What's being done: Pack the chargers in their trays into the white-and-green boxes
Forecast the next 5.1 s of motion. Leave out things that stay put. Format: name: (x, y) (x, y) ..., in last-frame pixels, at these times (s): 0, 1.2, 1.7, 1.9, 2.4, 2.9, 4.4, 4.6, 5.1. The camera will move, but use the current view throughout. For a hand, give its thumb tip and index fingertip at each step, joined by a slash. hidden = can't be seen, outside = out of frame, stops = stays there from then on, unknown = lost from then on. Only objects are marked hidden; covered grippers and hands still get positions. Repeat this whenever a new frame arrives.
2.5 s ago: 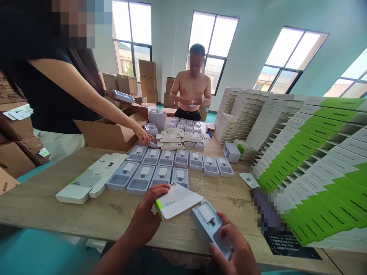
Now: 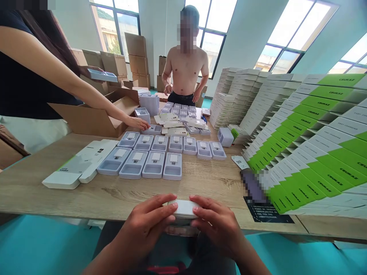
white-and-green box: (182, 214) (237, 123) (230, 126) (238, 129) stops
white-and-green box: (79, 163) (79, 163) (79, 163) (79, 163) (79, 163) (84, 163) (163, 192) (166, 196) (165, 193)
right hand: (194, 222)/(192, 213) (235, 125)/(239, 122) (232, 122)/(235, 120) (212, 135)/(213, 132) (192, 170)/(191, 167) (189, 175)/(187, 172) (186, 180)/(180, 191) (188, 177)/(180, 188) (188, 185)/(182, 194)

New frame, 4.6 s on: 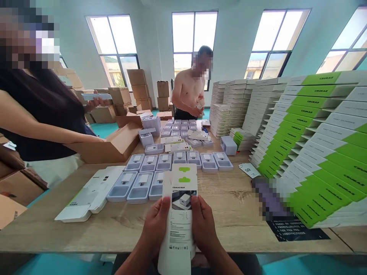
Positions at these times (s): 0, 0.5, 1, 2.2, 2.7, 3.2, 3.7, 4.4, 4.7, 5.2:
white-and-green box: (178, 218) (177, 214) (192, 207) (185, 244) (188, 259) (189, 259) (179, 230) (180, 221) (181, 224) (178, 220)
left hand: (172, 196)/(179, 201) (167, 192)/(179, 192) (179, 231)/(188, 190) (173, 240)/(187, 211) (172, 258)/(180, 262) (162, 260)/(200, 253) (163, 235)/(191, 226) (164, 235)/(174, 228) (167, 240)/(172, 230) (165, 237)/(171, 231)
right hand: (192, 195)/(186, 208) (193, 204)/(190, 215) (211, 188)/(187, 196) (191, 229)/(206, 241) (191, 241)/(213, 252) (193, 236)/(193, 250) (191, 237)/(183, 229) (190, 224)/(191, 217) (192, 227)/(189, 226) (188, 222)/(189, 227)

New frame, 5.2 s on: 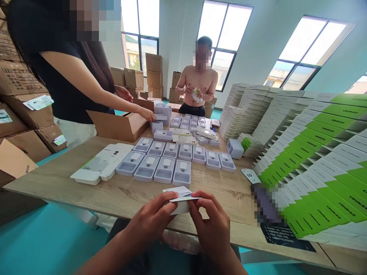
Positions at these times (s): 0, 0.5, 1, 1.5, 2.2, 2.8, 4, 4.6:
white-and-green box: (181, 201) (181, 199) (186, 206) (188, 211) (198, 218) (186, 166) (188, 164) (189, 163)
folded instruction leaflet: (251, 176) (251, 176) (251, 176) (251, 176) (251, 176) (251, 176) hidden (224, 170)
left hand: (171, 210)/(177, 207) (171, 206)/(175, 198) (176, 212)/(176, 189) (179, 214)/(177, 192) (188, 213)/(187, 198) (189, 165)/(188, 155) (189, 167)/(185, 160) (184, 166)/(183, 160)
right hand: (194, 203)/(194, 207) (192, 203)/(186, 194) (199, 206)/(197, 194) (200, 210)/(201, 192) (210, 208)/(210, 195) (243, 170)/(246, 170) unknown

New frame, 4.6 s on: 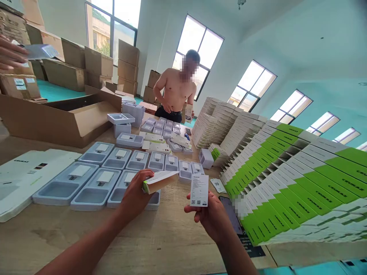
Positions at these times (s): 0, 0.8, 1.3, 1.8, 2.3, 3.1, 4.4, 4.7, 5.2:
white-and-green box: (159, 181) (162, 183) (162, 183) (159, 180) (163, 182) (173, 195) outside outside outside
plastic tray with charger: (153, 199) (153, 199) (153, 199) (153, 199) (159, 214) (197, 217) (159, 255) (158, 265) hidden
folded instruction leaflet: (199, 191) (187, 211) (176, 191) hidden hidden hidden hidden hidden hidden
left hand: (154, 185)/(153, 177) (150, 189)/(155, 180) (152, 189)/(156, 180) (152, 186)/(154, 177) (150, 187)/(156, 176) (155, 192)/(162, 184) (141, 269)/(141, 247) (126, 273)/(143, 263) outside
right hand: (200, 188)/(195, 189) (195, 206)/(190, 206) (184, 195)/(180, 192) (182, 194)/(179, 185) (161, 241)/(164, 226) (182, 223)/(195, 202) (172, 270)/(173, 250) (173, 274)/(172, 264) outside

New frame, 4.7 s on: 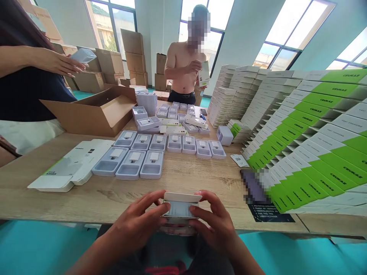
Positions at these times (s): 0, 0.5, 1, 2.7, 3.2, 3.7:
white-and-green box: (180, 214) (180, 215) (181, 213) (230, 122) (234, 124) (240, 124)
left hand: (158, 215)/(169, 209) (165, 220)/(168, 222) (167, 212)/(176, 208) unknown
right hand: (194, 219)/(192, 212) (188, 223)/(191, 221) (191, 220)/(188, 212) (230, 131)/(236, 123) (235, 121)/(239, 118) (202, 160)/(201, 160)

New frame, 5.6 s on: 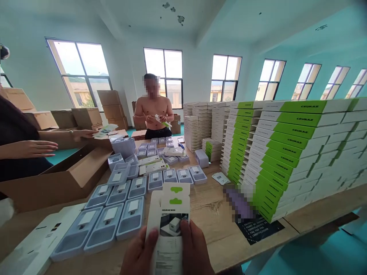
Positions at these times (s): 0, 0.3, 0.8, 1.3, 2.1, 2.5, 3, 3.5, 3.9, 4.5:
white-and-green box: (171, 228) (169, 243) (166, 240) (175, 235) (174, 252) (166, 245) (164, 248) (158, 254) stops
right hand: (181, 226)/(175, 234) (181, 216)/(172, 230) (185, 215)/(174, 226) (182, 220)/(170, 223) (172, 244)/(187, 258) (182, 237)/(180, 231) (177, 238)/(180, 251) (177, 249)/(174, 246) (173, 247)/(169, 250) (177, 244)/(176, 243)

